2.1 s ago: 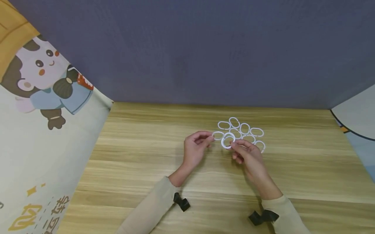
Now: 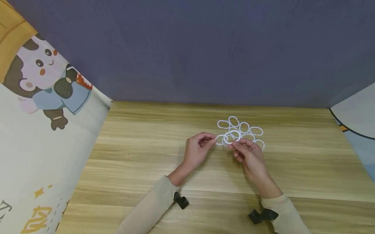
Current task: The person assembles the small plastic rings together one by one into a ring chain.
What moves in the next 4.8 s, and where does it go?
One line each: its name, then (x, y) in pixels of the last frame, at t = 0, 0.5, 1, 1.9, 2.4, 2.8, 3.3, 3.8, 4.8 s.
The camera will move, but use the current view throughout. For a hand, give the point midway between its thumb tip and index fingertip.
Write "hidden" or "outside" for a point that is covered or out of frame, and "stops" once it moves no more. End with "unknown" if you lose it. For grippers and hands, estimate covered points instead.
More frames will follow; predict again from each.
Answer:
white plastic ring: (222, 140) (224, 145) (222, 148) (209, 145) (207, 146) (206, 146) (206, 146) (205, 148) (203, 147)
white plastic ring: (232, 137) (231, 140) (227, 141) (214, 138) (212, 139) (211, 139) (211, 139) (209, 141) (208, 143)
white plastic ring: (229, 140) (229, 140) (229, 140) (229, 140) (221, 153) (220, 156) (223, 156) (224, 156) (217, 152)
left hand: (218, 140) (220, 145) (220, 142) (209, 140) (207, 141) (206, 140) (205, 141) (204, 142) (202, 142)
right hand: (235, 144) (235, 146) (232, 148) (225, 154) (225, 157) (225, 159) (227, 158) (235, 154) (233, 146)

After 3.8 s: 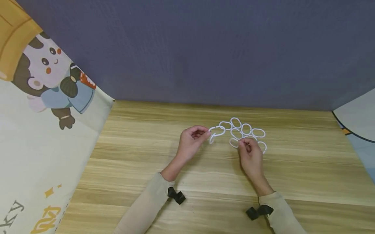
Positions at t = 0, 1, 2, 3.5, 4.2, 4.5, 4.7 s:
white plastic ring: (213, 138) (211, 138) (216, 145) (219, 145) (217, 147) (217, 150) (213, 143)
white plastic ring: (217, 131) (216, 133) (220, 139) (223, 139) (222, 143) (221, 144) (216, 138)
white plastic ring: (235, 142) (231, 137) (227, 139) (230, 132) (225, 134) (223, 134) (220, 130)
left hand: (211, 133) (210, 133) (216, 139) (217, 144) (219, 138) (218, 138) (215, 132)
right hand: (242, 143) (240, 134) (235, 133) (241, 132) (237, 133) (234, 134) (232, 132)

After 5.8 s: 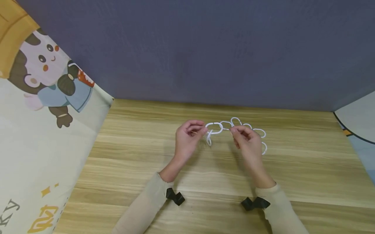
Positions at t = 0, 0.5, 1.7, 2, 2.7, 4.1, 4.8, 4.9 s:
right hand: (234, 130) (240, 122) (231, 122) (231, 123) (234, 121) (227, 127) stops

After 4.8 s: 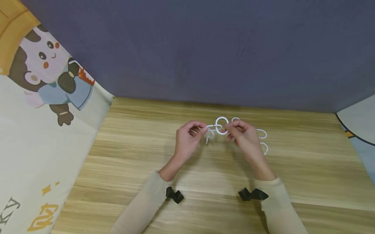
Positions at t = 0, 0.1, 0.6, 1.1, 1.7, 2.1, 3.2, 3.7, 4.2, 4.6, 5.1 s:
white plastic ring: (207, 139) (207, 140) (206, 140) (205, 140) (219, 142) (216, 142) (209, 143) stops
white plastic ring: (210, 133) (210, 134) (209, 132) (207, 134) (219, 138) (216, 139) (209, 138) (208, 137) (209, 133) (208, 135) (206, 136)
white plastic ring: (213, 127) (213, 127) (212, 126) (210, 128) (222, 131) (219, 134) (211, 131) (209, 129) (211, 125) (209, 128) (210, 129)
white plastic ring: (222, 125) (223, 125) (224, 127) (223, 131) (223, 133) (221, 134) (214, 128) (213, 126) (214, 122) (213, 125) (213, 125)
right hand: (228, 127) (228, 127) (230, 124) (229, 121) (229, 123) (227, 123) (243, 120) (245, 122) (243, 126) (241, 135) (240, 138)

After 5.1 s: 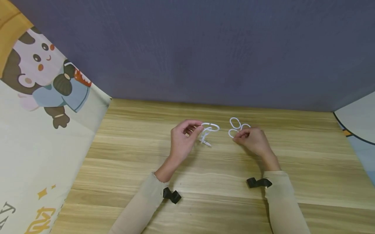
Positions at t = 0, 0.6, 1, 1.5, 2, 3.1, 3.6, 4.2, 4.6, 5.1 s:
white plastic ring: (206, 143) (203, 145) (204, 145) (209, 146) (210, 147) (213, 145) (214, 141) (211, 145) stops
white plastic ring: (203, 138) (202, 138) (203, 139) (205, 140) (206, 141) (208, 140) (209, 136) (207, 141) (208, 142) (210, 142)
white plastic ring: (207, 131) (206, 133) (207, 133) (208, 134) (208, 134) (210, 134) (211, 130) (210, 134) (215, 138) (216, 140)
white plastic ring: (210, 127) (210, 128) (211, 130) (212, 129) (213, 129) (214, 128) (213, 125) (212, 130) (219, 130) (218, 133)
white plastic ring: (234, 133) (234, 131) (235, 127) (233, 123) (225, 125) (221, 125) (225, 123) (225, 131) (224, 131) (222, 133)
left hand: (204, 126) (203, 127) (205, 128) (206, 130) (208, 131) (208, 129) (207, 124) (207, 127) (210, 130) (215, 132)
right hand: (238, 140) (239, 136) (243, 129) (243, 125) (234, 126) (230, 127) (233, 122) (231, 123) (230, 123) (230, 127)

